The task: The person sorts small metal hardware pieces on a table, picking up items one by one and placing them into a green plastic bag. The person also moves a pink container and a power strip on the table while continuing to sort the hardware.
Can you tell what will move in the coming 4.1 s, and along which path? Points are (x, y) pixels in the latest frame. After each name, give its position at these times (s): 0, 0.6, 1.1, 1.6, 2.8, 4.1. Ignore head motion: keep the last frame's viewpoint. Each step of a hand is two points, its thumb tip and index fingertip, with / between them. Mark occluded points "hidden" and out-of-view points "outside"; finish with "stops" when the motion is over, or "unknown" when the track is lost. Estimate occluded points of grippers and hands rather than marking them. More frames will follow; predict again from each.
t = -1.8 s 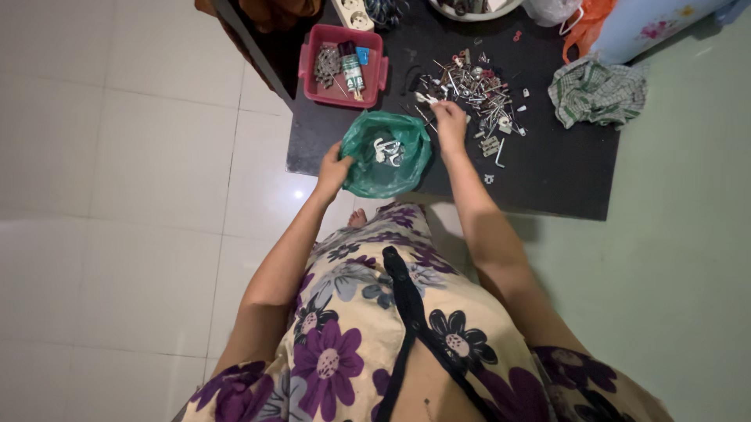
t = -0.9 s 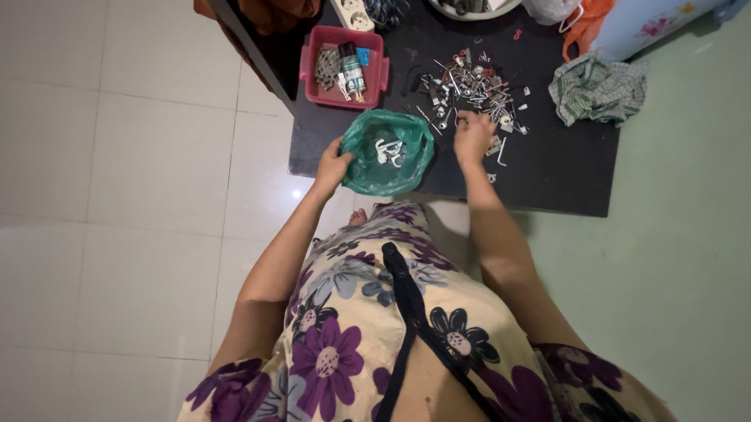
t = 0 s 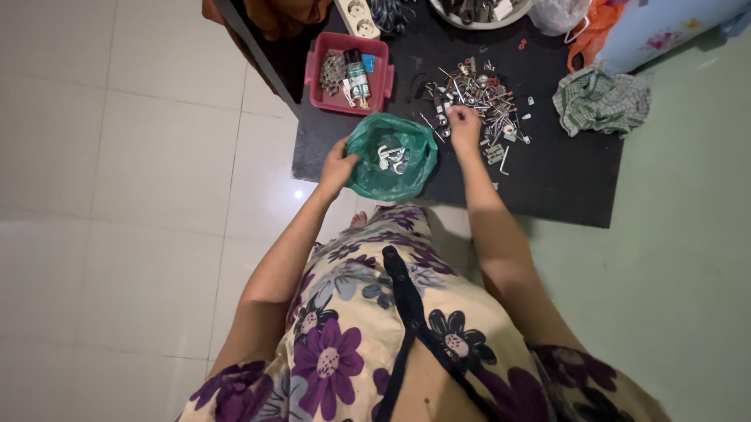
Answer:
small white plastic cap: (526, 140) (526, 140) (526, 140) (526, 140) (511, 142) hidden
right hand: (449, 108)/(450, 108) (454, 115)/(455, 112) (439, 119)/(443, 114) (452, 113)/(448, 111) (508, 144)/(514, 143) (506, 145)/(514, 135)

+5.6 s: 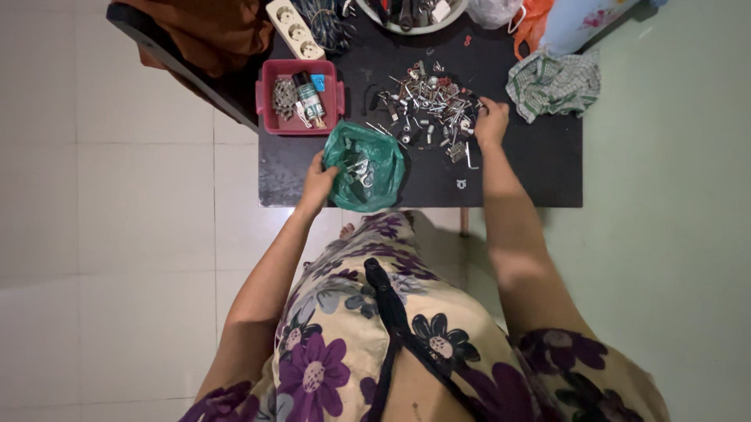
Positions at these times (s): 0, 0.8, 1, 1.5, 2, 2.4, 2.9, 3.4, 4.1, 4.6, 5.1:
right hand: (481, 105)/(482, 94) (478, 110)/(477, 106) (488, 114)/(484, 110) (469, 108)/(465, 98) (433, 116)/(431, 113) (472, 109)/(473, 108) (458, 123)/(461, 122) (443, 133)/(447, 124) (422, 122)/(414, 123) (473, 122)/(479, 120) (460, 109)/(460, 102)

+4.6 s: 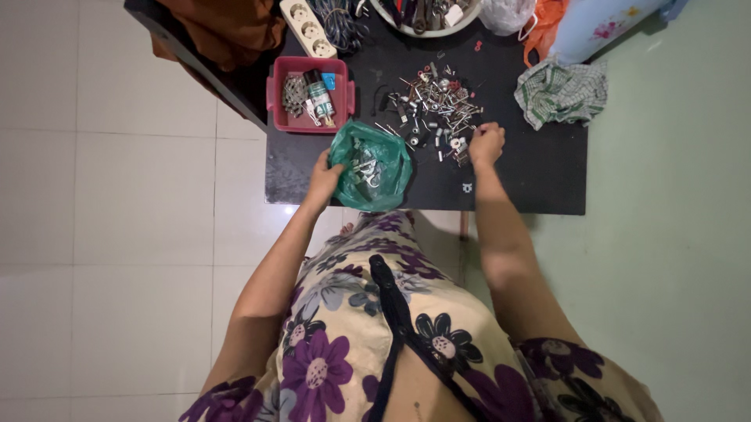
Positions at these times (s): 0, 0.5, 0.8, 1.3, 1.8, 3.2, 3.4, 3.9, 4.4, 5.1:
green plastic bag: (371, 165) (372, 167) (370, 167) (371, 166) (372, 167) (371, 168) (370, 168) (369, 165) (370, 168) (352, 166)
curved black plastic strip: (378, 94) (378, 94) (378, 94) (378, 94) (378, 94) (359, 43) hidden hidden hidden hidden
left hand: (343, 166)/(338, 148) (343, 167)/(338, 149) (343, 167)/(338, 149) (342, 166)/(337, 149) (343, 168)/(337, 150) (344, 167)/(339, 149) (344, 167)/(338, 149) (347, 163)/(336, 147) (339, 159)/(329, 144) (292, 151)/(267, 144)
right hand: (479, 125)/(485, 123) (467, 111)/(467, 105) (399, 91)/(399, 83) (407, 96)/(404, 91) (423, 110)/(434, 105) (358, 50)/(353, 45) (348, 89)/(344, 64) (446, 105)/(448, 99) (435, 107)/(437, 106) (415, 139)/(414, 134)

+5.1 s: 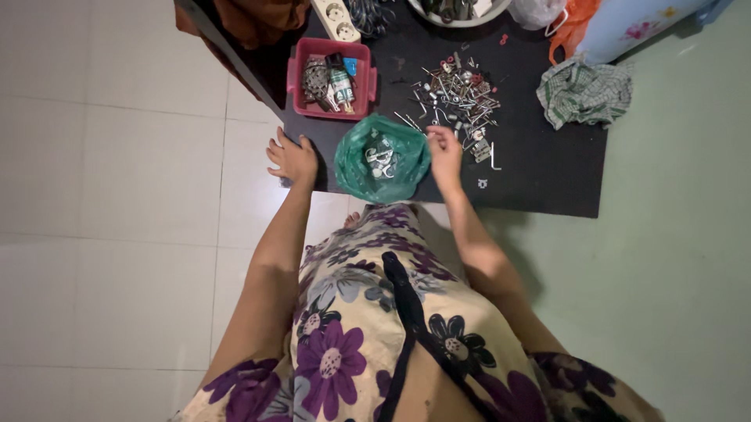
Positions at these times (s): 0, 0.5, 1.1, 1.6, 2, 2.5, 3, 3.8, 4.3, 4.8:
handful of small black parts: hidden hidden hidden hidden hidden hidden (424, 150) (432, 159) (437, 164) (427, 179)
left hand: (303, 138)/(277, 129) (327, 147)/(321, 124) (323, 141)/(315, 125) (320, 139)/(311, 121) (321, 138)/(312, 120) (306, 124)/(300, 113) (383, 150)/(401, 151) (441, 142)/(452, 136) (432, 145)/(446, 142) (418, 152)/(438, 156)
right hand: (429, 135)/(428, 129) (455, 121)/(461, 115) (399, 134)/(400, 125) (400, 92)/(404, 76) (395, 95)/(398, 87) (425, 118)/(424, 116) (431, 156)/(428, 147) (493, 114)/(501, 112) (473, 143)/(466, 139) (482, 92)/(483, 75)

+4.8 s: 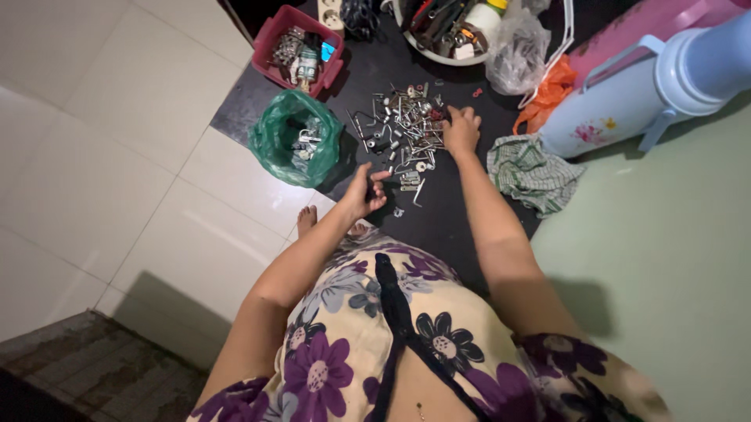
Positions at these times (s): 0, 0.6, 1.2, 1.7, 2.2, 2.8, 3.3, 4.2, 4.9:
handful of small black parts: (371, 191) (371, 181) (378, 181) (395, 171) (411, 163) (369, 183) (370, 180) (356, 195) (355, 197)
left hand: (369, 163)/(388, 172) (371, 160)/(385, 160) (375, 158)/(391, 162) (399, 148)/(404, 158) (405, 139)/(421, 146) (370, 160)/(375, 167) (364, 158)/(383, 160) (357, 175)/(360, 183) (356, 176)/(361, 183)
right hand: (444, 125)/(449, 109) (443, 134)/(436, 126) (424, 142)/(424, 134) (450, 129)/(448, 126) (424, 155)/(419, 150) (431, 113)/(438, 108) (434, 142)/(429, 144) (407, 148)/(416, 128) (387, 143)/(394, 124)

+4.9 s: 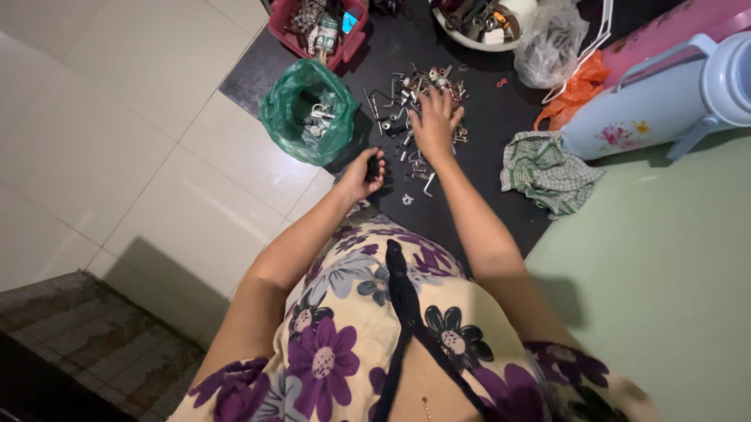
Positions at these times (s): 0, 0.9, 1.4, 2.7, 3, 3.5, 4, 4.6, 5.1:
left hand: (375, 148)/(380, 155) (372, 153)/(379, 155) (370, 152)/(377, 157) (367, 135)/(390, 138) (369, 138)/(390, 142) (365, 148)/(378, 153) (362, 144)/(379, 148) (366, 137)/(382, 140) (373, 142)/(377, 151)
right hand: (411, 115)/(420, 96) (415, 104)/(411, 86) (410, 110)/(405, 93) (425, 115)/(419, 108) (413, 132)/(408, 127) (403, 135)/(403, 123) (412, 127)/(409, 123) (434, 129)/(433, 122) (418, 149)/(423, 128)

